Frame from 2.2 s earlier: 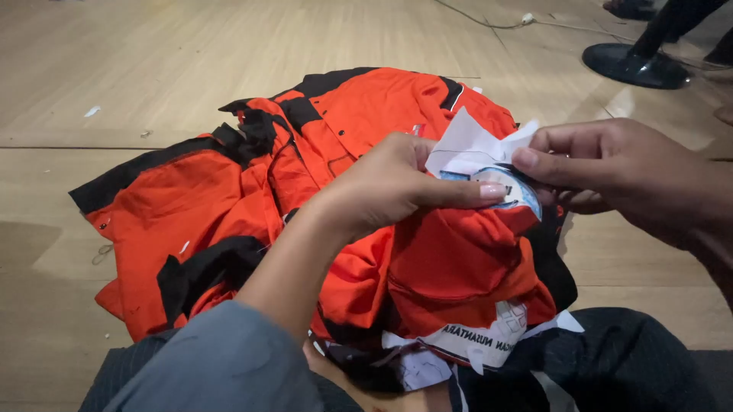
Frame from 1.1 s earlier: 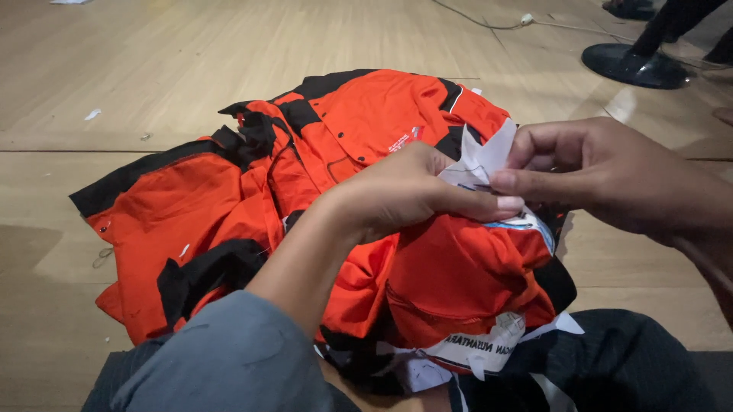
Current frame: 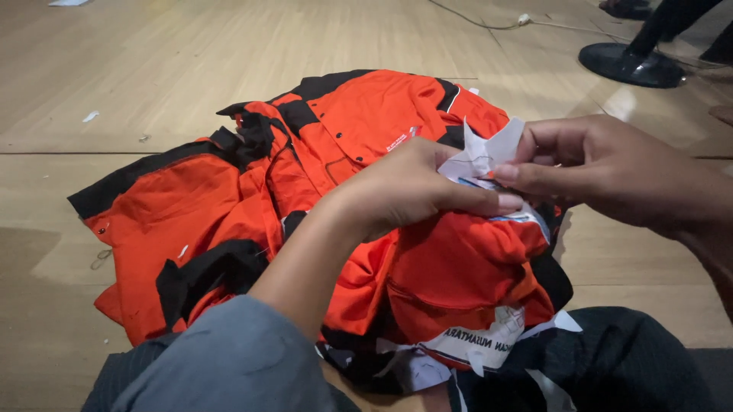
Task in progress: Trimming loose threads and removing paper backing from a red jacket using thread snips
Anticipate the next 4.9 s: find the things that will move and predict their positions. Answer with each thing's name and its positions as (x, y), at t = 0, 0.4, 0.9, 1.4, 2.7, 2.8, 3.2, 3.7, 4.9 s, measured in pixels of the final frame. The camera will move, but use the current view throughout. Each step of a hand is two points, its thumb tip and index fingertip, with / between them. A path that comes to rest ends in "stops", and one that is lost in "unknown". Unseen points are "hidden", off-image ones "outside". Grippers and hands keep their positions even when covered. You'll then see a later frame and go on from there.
red jacket with black trim and embroidered patches: (452, 272) (452, 273) (452, 272) (455, 261) (452, 267) (452, 267) (453, 267) (450, 266) (452, 257)
white piece of paper backing: (484, 152) (489, 162) (492, 157) (507, 146) (512, 154) (512, 155) (514, 153) (516, 157) (250, 278)
left hand: (497, 204)/(487, 202) (508, 218)/(499, 224) (508, 215)/(505, 209) (489, 172)/(465, 182) (485, 194)/(487, 159) (485, 196)/(487, 159) (487, 201)/(491, 163) (486, 208)/(499, 168) (433, 149)/(435, 152)
right hand: (508, 177)/(516, 200) (497, 186)/(489, 193) (498, 179)/(499, 192) (516, 162)/(498, 171) (511, 170)/(496, 184) (509, 174)/(496, 183) (509, 169)/(508, 198) (508, 171)/(513, 202) (508, 147)/(503, 175)

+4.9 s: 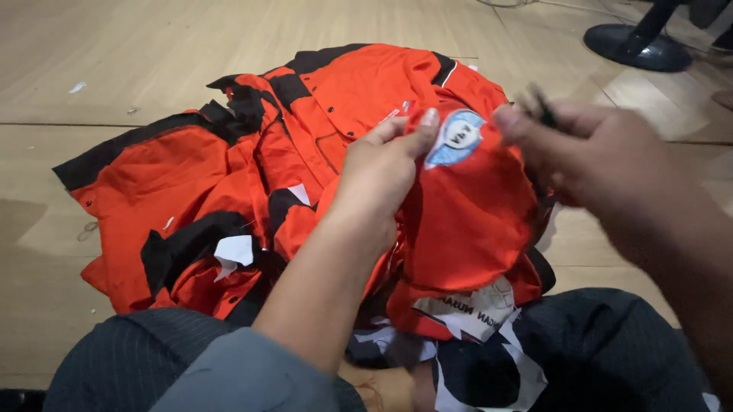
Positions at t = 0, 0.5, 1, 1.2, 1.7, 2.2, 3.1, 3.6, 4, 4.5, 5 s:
red jacket with black trim and embroidered patches: (447, 235) (442, 238) (442, 244) (443, 244) (447, 245) (451, 248) (453, 247) stops
black thread snips: (543, 114) (533, 181) (513, 192) (514, 192) (512, 188) (511, 179) (512, 172) (516, 168) (520, 166) (525, 164) (533, 164)
left hand: (430, 120)/(432, 125) (439, 138)/(467, 108) (461, 147)/(468, 109) (464, 150)/(468, 112) (463, 147)/(464, 106) (468, 146)/(469, 106) (473, 149)/(472, 106) (465, 143)/(469, 97) (477, 150)/(478, 104) (465, 160)/(484, 97) (475, 159)/(431, 78)
right hand: (509, 119)/(502, 150) (523, 114)/(494, 165) (505, 138)/(493, 178) (510, 134)/(497, 179) (509, 128)/(498, 176) (511, 125)/(504, 175) (507, 127)/(507, 169) (512, 130)/(508, 165) (513, 130)/(519, 162) (519, 133)/(521, 166) (519, 127)/(528, 164)

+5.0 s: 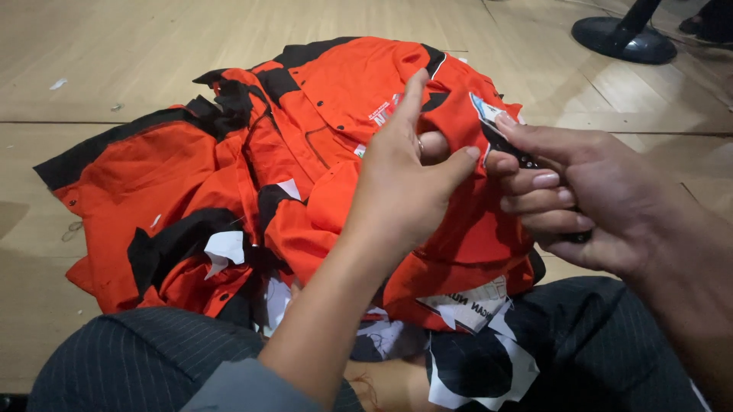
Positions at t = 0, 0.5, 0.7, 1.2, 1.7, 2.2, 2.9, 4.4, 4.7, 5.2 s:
red jacket with black trim and embroidered patches: (447, 240) (451, 245) (446, 232) (443, 231) (440, 230) (439, 230) (439, 229) (434, 236) (436, 226) (436, 205)
black thread snips: (522, 160) (527, 151) (551, 151) (544, 113) (526, 148) (520, 156) (553, 127) (577, 36) (536, 105) (525, 49)
left hand: (465, 155)/(421, 73) (464, 166)/(426, 69) (437, 141)/(403, 76) (449, 157)/(394, 52) (460, 132)/(466, 93) (461, 151)/(472, 106) (437, 146)/(450, 105) (428, 129)/(411, 143) (415, 114)/(398, 122) (441, 209)/(411, 200)
right hand: (508, 123)/(518, 160) (520, 108)/(520, 150) (546, 83)/(514, 144) (505, 114)/(509, 153) (506, 107)/(500, 180) (499, 120)/(504, 179) (549, 86)/(525, 135) (540, 48)/(537, 70) (492, 136)/(496, 122) (499, 55)/(496, 79)

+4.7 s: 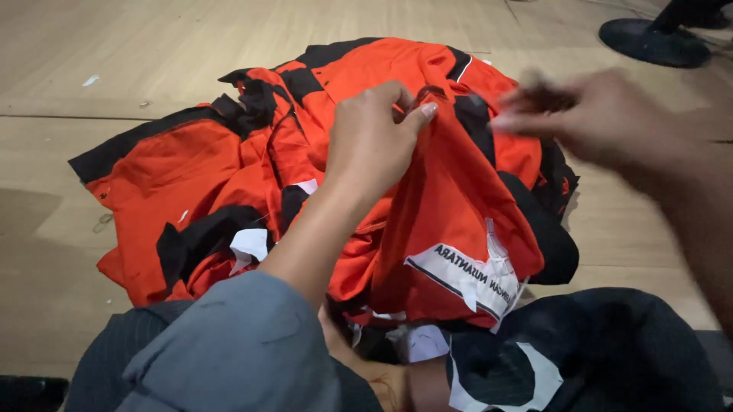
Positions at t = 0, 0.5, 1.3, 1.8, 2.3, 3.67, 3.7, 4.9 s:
red jacket with black trim and embroidered patches: (447, 223) (447, 203) (454, 213) (454, 194) (457, 220) (444, 236) (445, 237) (437, 252)
black thread snips: (550, 101) (539, 44) (506, 102) (592, 55) (572, 45) hidden hidden hidden
thin torn strip of white backing: hidden hidden (395, 202) (486, 135) (505, 302) (481, 345) stops
left hand: (426, 111)/(409, 119) (452, 206)/(422, 197) (468, 50)/(450, 98) (462, 116)/(438, 64) (470, 102)/(452, 110) (424, 70)/(422, 72) (424, 57)/(420, 60) (376, 68)/(360, 92)
right hand: (504, 132)/(509, 118) (511, 51)/(509, 75) (460, 135)/(484, 131) (564, 68)/(567, 75) (518, 72)/(531, 66) outside outside (443, 178)/(449, 143)

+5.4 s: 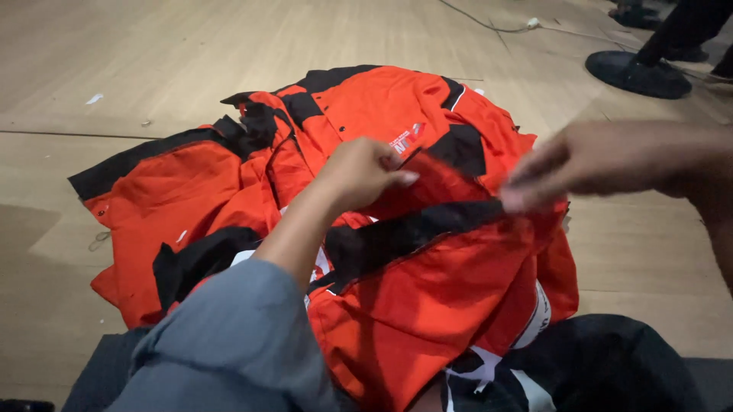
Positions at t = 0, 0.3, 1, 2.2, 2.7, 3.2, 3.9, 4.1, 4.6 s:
red jacket with black trim and embroidered patches: (435, 269) (448, 266) (454, 264) (449, 264) (448, 270) (463, 251) (462, 244) (465, 242) (457, 229)
black thread snips: hidden hidden (533, 104) (608, 57) (637, 20) (583, 63) (596, 30) (533, 94) (574, 62)
left hand: (407, 180)/(390, 180) (464, 145)/(459, 138) (477, 122)/(472, 108) (459, 139)/(441, 124) (447, 135)/(435, 132) (483, 115)/(441, 116) (478, 146)/(464, 127) (467, 131)/(472, 120) (432, 79)/(431, 60)
right hand: (511, 204)/(514, 206) (488, 130)/(498, 126) (540, 99)/(531, 122) (583, 73)/(577, 97) (660, 6)/(651, 66) (535, 82)/(546, 100) (549, 63)/(552, 71) (500, 132)/(497, 131) (538, 80)/(527, 75)

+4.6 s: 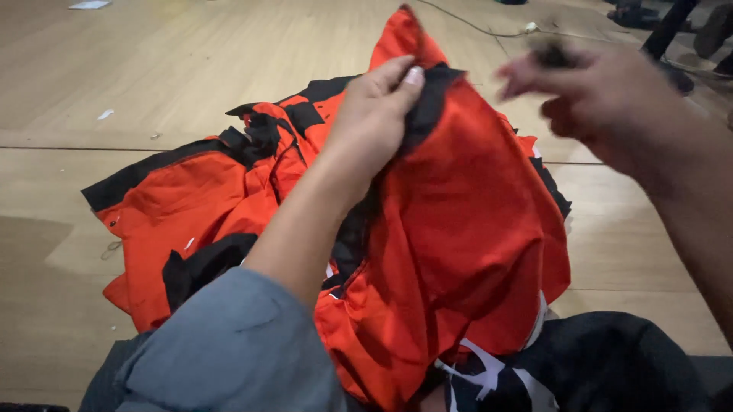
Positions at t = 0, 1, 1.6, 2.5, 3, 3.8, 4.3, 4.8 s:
red jacket with black trim and embroidered patches: (447, 223) (446, 273) (453, 236) (456, 212) (468, 211) (462, 200) (438, 234) (456, 238)
black thread snips: (552, 57) hidden hidden (579, 72) (559, 34) (626, 90) (558, 73) (613, 83)
left hand: (415, 78)/(415, 60) (399, 259)/(371, 221) (428, 122)/(436, 110) (412, 117)/(394, 49) (446, 174)/(428, 163) (401, 25)/(423, 52) (394, 87)/(353, 62) (387, 68)/(402, 68)
right hand: (518, 76)/(508, 72) (448, 210)/(424, 151) (470, 163)/(450, 140) (545, 105)/(541, 93) (542, 39)/(566, 87) (583, 97)/(619, 124) (526, 89)/(524, 114) (564, 89)/(610, 131)

